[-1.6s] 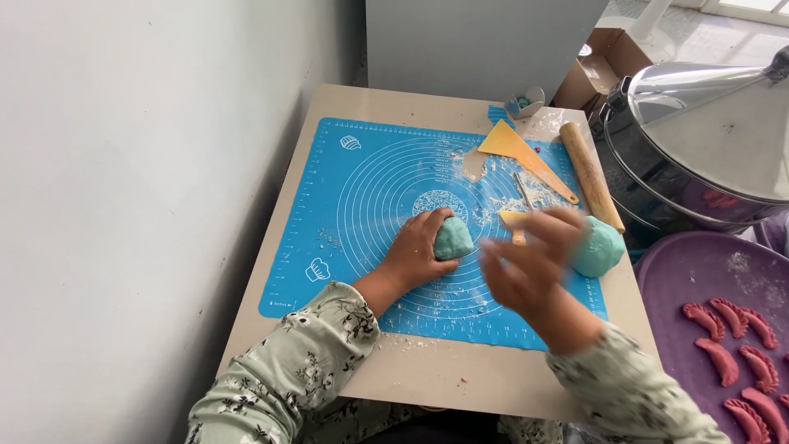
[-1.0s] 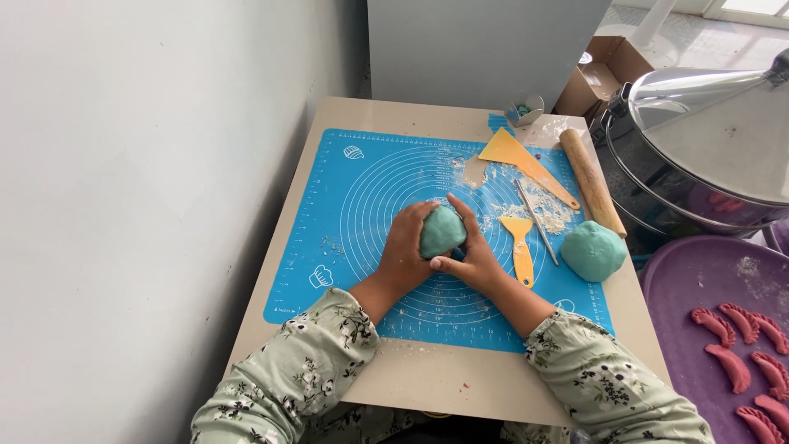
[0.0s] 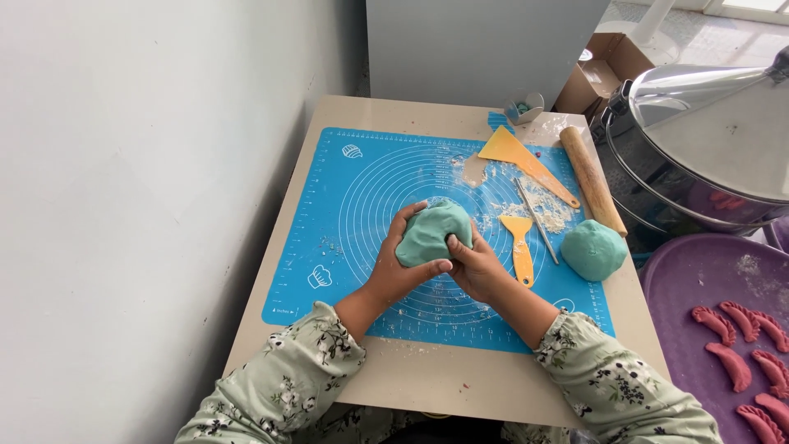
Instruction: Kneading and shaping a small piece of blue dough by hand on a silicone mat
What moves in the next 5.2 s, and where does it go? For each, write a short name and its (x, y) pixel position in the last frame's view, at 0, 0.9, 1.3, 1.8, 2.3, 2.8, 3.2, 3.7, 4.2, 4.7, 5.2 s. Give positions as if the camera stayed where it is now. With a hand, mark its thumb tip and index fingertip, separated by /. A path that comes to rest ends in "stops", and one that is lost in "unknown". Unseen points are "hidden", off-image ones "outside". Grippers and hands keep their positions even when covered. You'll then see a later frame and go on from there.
small blue-green dough lump: (434, 234) (425, 251) (442, 258) (459, 262) (445, 267) (445, 264) (460, 262) (444, 286) (432, 289) (430, 291) (456, 286)
left hand: (451, 264)/(424, 200) (434, 254)/(426, 223) (411, 253)/(422, 211) (435, 255)/(451, 232) (453, 262)/(443, 241) (443, 272)/(434, 228) (461, 297)/(446, 224) (411, 271)/(449, 257) (403, 265)/(429, 225) (373, 242)/(402, 209) (461, 329)/(435, 219)
right hand: (453, 234)/(452, 216) (402, 285)/(393, 255) (422, 266)/(416, 244) (441, 260)/(464, 242) (471, 280)/(443, 215) (450, 247)/(434, 226) (496, 214)/(475, 234) (459, 240)/(457, 266) (418, 330)/(399, 251) (406, 323)/(413, 285) (467, 240)/(453, 271)

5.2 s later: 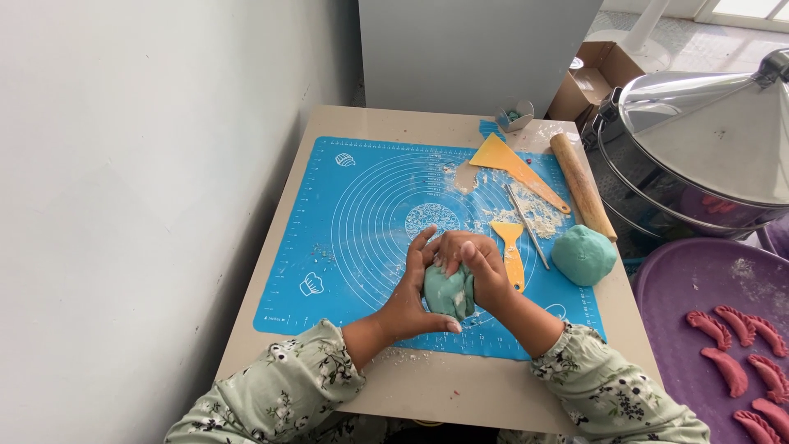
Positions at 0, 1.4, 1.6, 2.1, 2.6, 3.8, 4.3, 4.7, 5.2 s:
small blue-green dough lump: (448, 291) (429, 278) (422, 278) (407, 260) (420, 278) (418, 308) (405, 260) (423, 289) (426, 305)
left hand: (452, 333)/(427, 226) (464, 313)/(443, 223) (455, 292)/(446, 254) (422, 248)/(417, 242) (448, 305)/(438, 264) (443, 291)/(428, 297) (378, 220)/(389, 244) (400, 251)/(417, 232) (419, 284)/(445, 233)
right hand: (458, 245)/(445, 277) (459, 261)/(449, 204) (451, 257)/(469, 201) (402, 308)/(424, 213) (409, 312)/(400, 246) (428, 333)/(394, 301) (445, 255)/(413, 226) (424, 262)/(423, 269) (423, 297)/(424, 298)

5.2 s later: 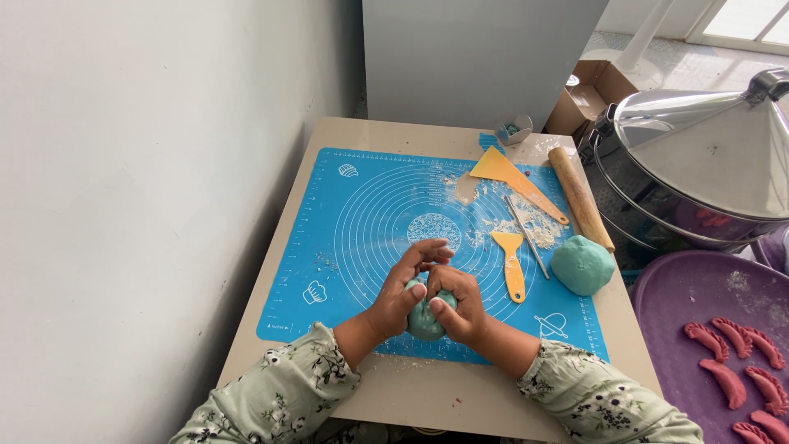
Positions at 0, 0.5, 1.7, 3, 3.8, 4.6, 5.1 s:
small blue-green dough lump: (429, 313) (421, 307) (450, 321) (426, 266) (423, 274) (437, 291) (434, 290)
left hand: (424, 291)/(448, 242) (409, 312)/(435, 232) (437, 363)/(456, 249) (452, 297)/(427, 234) (449, 296)/(428, 246) (450, 303)/(444, 260) (446, 302)/(443, 270)
right hand: (427, 305)/(427, 306) (424, 355)/(418, 280) (439, 331)/(438, 316) (407, 313)/(425, 219) (413, 285)/(449, 231) (405, 325)/(415, 253) (401, 313)/(412, 256)

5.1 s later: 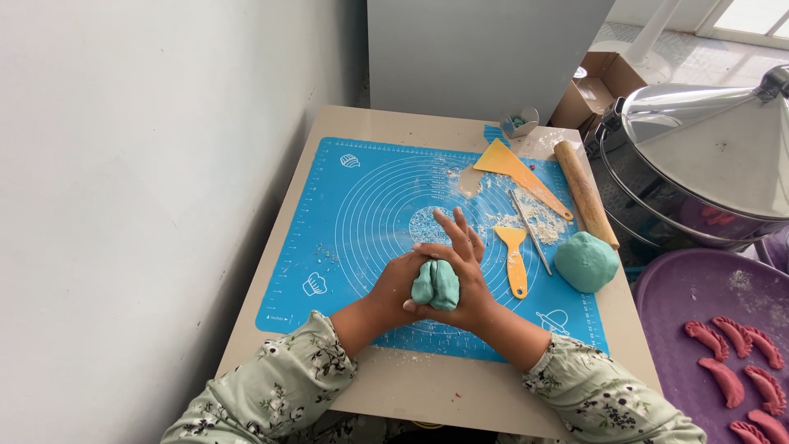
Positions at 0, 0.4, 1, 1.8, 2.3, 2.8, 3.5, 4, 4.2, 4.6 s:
small blue-green dough lump: (435, 285) (440, 293) (477, 259) (434, 292) (440, 268) (439, 303) (450, 314) (444, 283) (441, 281) (429, 272)
left hand: (447, 297)/(445, 264) (449, 292)/(445, 262) (448, 282)/(438, 241) (438, 264)/(444, 256) (439, 279)/(425, 234) (455, 358)/(429, 267) (469, 333)/(458, 290) (476, 328)/(421, 241) (469, 321)/(422, 227) (452, 291)/(433, 236)
right hand: (402, 307)/(414, 250) (402, 329)/(439, 253) (463, 248)/(476, 246) (416, 352)/(427, 327) (457, 266)/(438, 235) (443, 331)/(413, 248) (442, 317)/(419, 296) (487, 303)/(439, 237) (508, 319)/(447, 226) (474, 311)/(434, 219)

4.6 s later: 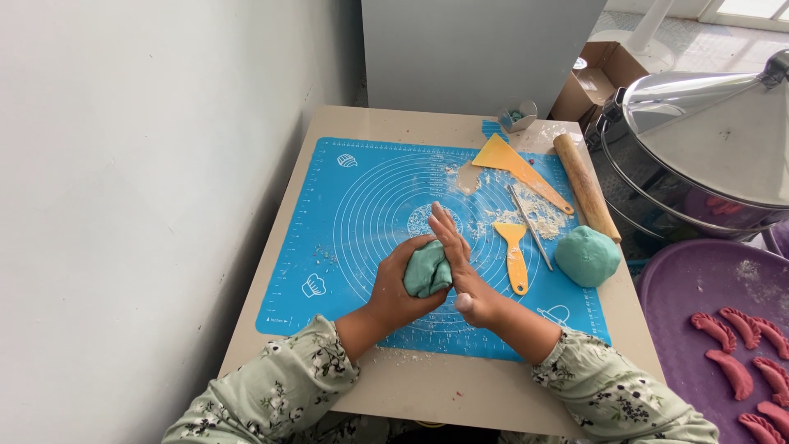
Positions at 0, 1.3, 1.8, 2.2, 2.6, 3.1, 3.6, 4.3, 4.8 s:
small blue-green dough lump: (428, 270) (427, 277) (425, 280) (433, 287) (437, 292) (434, 285) (436, 279) (456, 292) (446, 287)
left hand: (452, 289)/(431, 233) (444, 283)/(444, 259) (422, 272)/(421, 219) (393, 274)/(400, 219) (426, 341)/(434, 227) (455, 321)/(455, 269) (451, 305)/(445, 266) (448, 334)/(450, 246) (458, 306)/(462, 293)
right hand: (473, 308)/(432, 216) (465, 246)/(433, 219) (421, 303)/(420, 223) (406, 302)/(414, 266) (414, 313)/(432, 267) (461, 329)/(427, 241) (460, 332)/(443, 232) (431, 289)/(443, 275) (514, 268)/(450, 193)

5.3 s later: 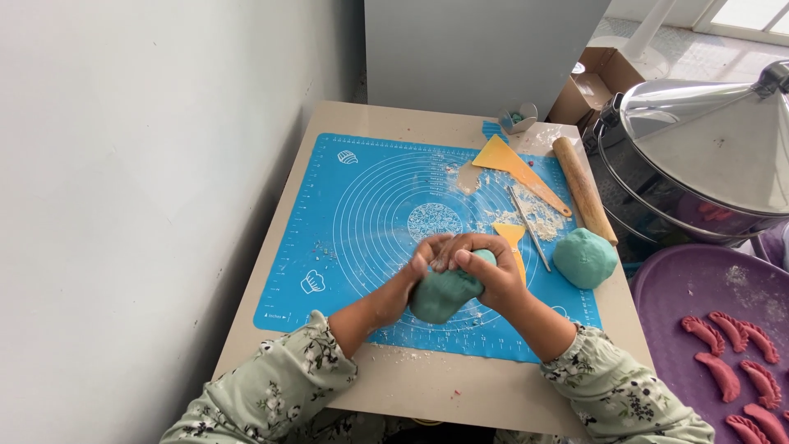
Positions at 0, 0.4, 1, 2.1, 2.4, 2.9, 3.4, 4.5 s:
small blue-green dough lump: (448, 289) (432, 308) (442, 293) (419, 229) stops
small yellow plastic scraper: (515, 253) (515, 253) (515, 253) (515, 253) (517, 281) (515, 289) (470, 287) (460, 289)
left hand: (437, 272)/(459, 247) (393, 227)/(420, 226) (395, 228)/(417, 229) (427, 237)/(409, 228) stops
right hand: (452, 261)/(445, 273) (409, 288)/(413, 289) (437, 260)/(433, 268) (480, 245)/(480, 219) (504, 242)/(483, 224) (503, 251)/(473, 220) (460, 269)/(443, 228) (513, 238)/(489, 210)

